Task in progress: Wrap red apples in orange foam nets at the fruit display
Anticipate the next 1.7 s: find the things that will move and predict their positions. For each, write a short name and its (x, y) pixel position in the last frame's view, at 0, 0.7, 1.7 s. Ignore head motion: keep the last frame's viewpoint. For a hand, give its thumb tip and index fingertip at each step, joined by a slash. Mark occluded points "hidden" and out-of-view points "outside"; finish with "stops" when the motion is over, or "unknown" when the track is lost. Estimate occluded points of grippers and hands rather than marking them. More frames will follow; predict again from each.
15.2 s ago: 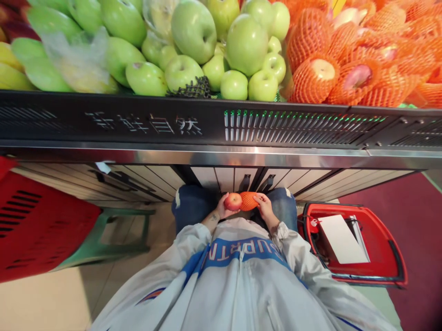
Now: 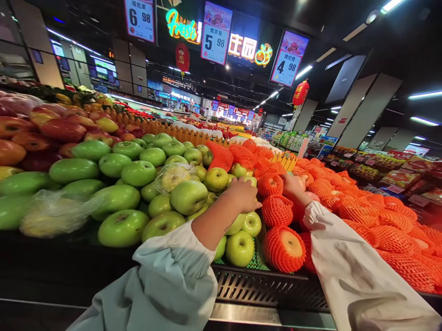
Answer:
red apple: (299, 181) (292, 163) (261, 167)
left hand: (262, 205)/(253, 195) (261, 189)/(258, 173) (275, 179)/(256, 162)
right hand: (277, 183)/(278, 182) (286, 167)/(297, 157) (277, 183)/(275, 167)

